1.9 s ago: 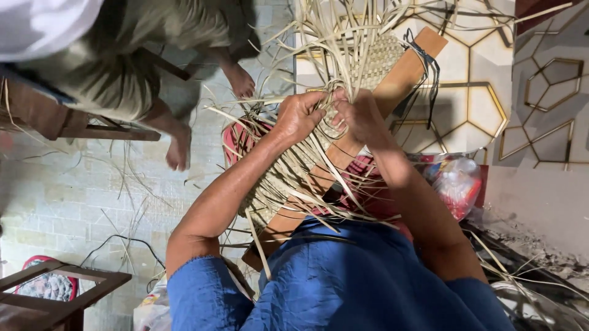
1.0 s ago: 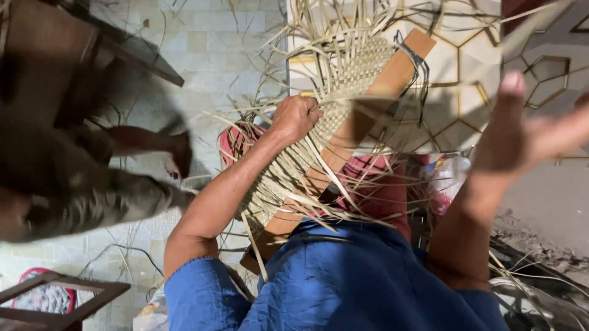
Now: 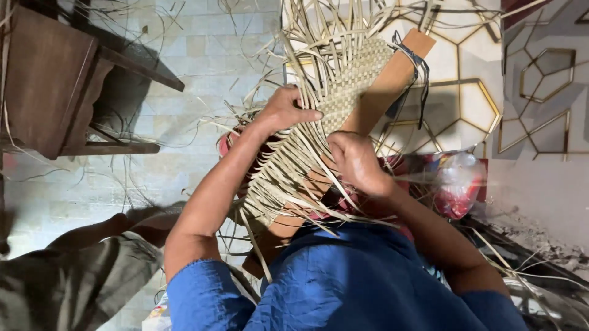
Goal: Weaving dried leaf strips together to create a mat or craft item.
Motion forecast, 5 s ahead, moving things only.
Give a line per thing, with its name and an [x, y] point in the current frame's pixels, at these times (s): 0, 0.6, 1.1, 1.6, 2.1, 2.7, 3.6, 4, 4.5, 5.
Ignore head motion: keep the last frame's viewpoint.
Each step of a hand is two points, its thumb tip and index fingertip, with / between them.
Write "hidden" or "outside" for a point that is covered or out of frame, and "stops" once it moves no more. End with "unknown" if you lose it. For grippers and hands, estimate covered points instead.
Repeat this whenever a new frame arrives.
left hand: [320, 116]/[307, 110] [315, 120]/[306, 112] [316, 113]/[294, 110] [305, 124]/[297, 131] [306, 109]/[291, 120] [295, 119]/[298, 124] [301, 118]/[297, 119] [300, 115]/[298, 120] [306, 114]/[295, 119] [308, 116]/[295, 118]
right hand: [329, 150]/[324, 145] [323, 127]/[318, 116] [317, 118]/[318, 111] [309, 107]/[309, 105] [331, 96]/[325, 84] [304, 99]/[300, 93] [324, 126]/[320, 125] [306, 108]/[306, 102] [312, 121]/[317, 130] [316, 92]/[308, 88]

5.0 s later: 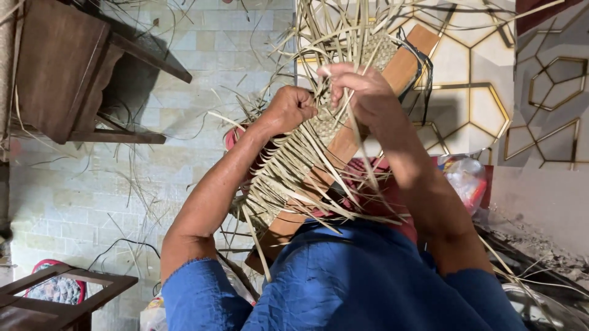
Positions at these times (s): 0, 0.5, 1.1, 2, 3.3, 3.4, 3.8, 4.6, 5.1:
left hand: [318, 113]/[305, 114] [320, 108]/[309, 116] [321, 111]/[313, 115] [327, 111]/[321, 115] [281, 78]/[275, 94] [301, 92]/[298, 104] [332, 72]/[319, 97] [313, 121]/[316, 116] [244, 71]/[226, 56]
right hand: [328, 87]/[320, 84] [321, 114]/[328, 113] [327, 96]/[331, 93] [367, 87]/[367, 98] [370, 169]/[373, 177] [367, 184]/[373, 185] [368, 127]/[365, 123] [327, 109]/[330, 105] [343, 104]/[346, 95]

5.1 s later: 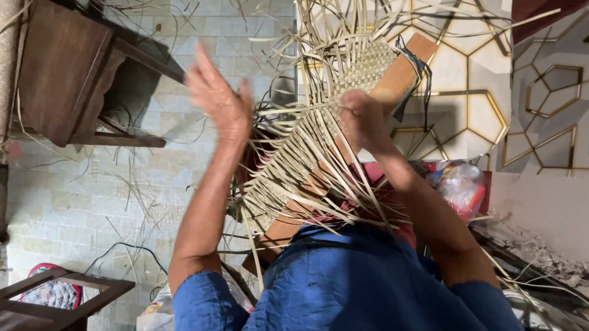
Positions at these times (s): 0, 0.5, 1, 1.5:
left hand: [244, 78]/[226, 63] [309, 112]/[300, 115] [302, 113]/[305, 120] [308, 111]/[305, 115]
right hand: [341, 110]/[344, 101] [324, 119]/[325, 125] [306, 91]/[309, 97] [315, 125]/[312, 123]

